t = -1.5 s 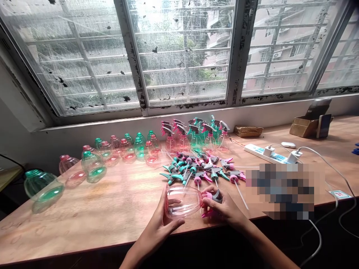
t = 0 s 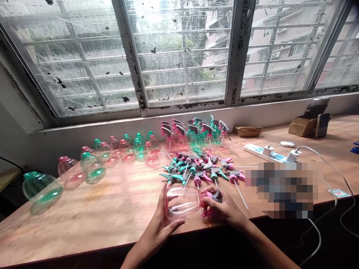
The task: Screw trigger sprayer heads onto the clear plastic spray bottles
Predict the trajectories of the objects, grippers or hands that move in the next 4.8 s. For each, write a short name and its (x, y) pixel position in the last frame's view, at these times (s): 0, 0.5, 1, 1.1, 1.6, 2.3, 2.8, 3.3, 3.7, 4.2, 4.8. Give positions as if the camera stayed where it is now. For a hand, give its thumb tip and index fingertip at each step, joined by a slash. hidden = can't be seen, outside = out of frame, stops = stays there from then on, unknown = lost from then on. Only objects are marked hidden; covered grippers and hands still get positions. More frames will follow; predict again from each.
clear pink plastic bottle: (183, 202) (184, 202) (179, 165) (181, 167) (174, 170) (181, 193) (181, 195) stops
pink and grey trigger sprayer head: (212, 200) (212, 199) (208, 164) (211, 171) (204, 175) (208, 196) (209, 198) stops
left hand: (181, 217)/(165, 183) (181, 218)/(165, 184) (171, 160)/(165, 151) (168, 164)/(166, 154) (168, 177)/(158, 167) (167, 202)/(167, 197) (170, 206)/(169, 196) (173, 208)/(168, 189) (173, 209)/(168, 190) stops
right hand: (203, 199)/(204, 196) (204, 198)/(204, 196) (198, 165)/(201, 166) (200, 168)/(202, 169) (194, 173)/(196, 170) (199, 198)/(200, 192) (200, 199)/(201, 194) (198, 200)/(201, 195) stops

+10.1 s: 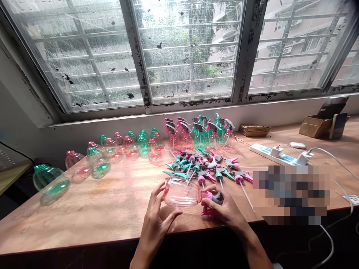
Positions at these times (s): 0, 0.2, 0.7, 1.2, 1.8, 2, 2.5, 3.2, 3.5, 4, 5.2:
left hand: (176, 206)/(170, 186) (169, 203)/(170, 190) (172, 205)/(171, 191) (172, 204)/(171, 192) (172, 204)/(173, 194) (172, 204)/(171, 192) (174, 205)/(172, 192) (173, 204)/(172, 191) (172, 206)/(171, 196) (176, 207)/(172, 189) (175, 205)/(171, 189)

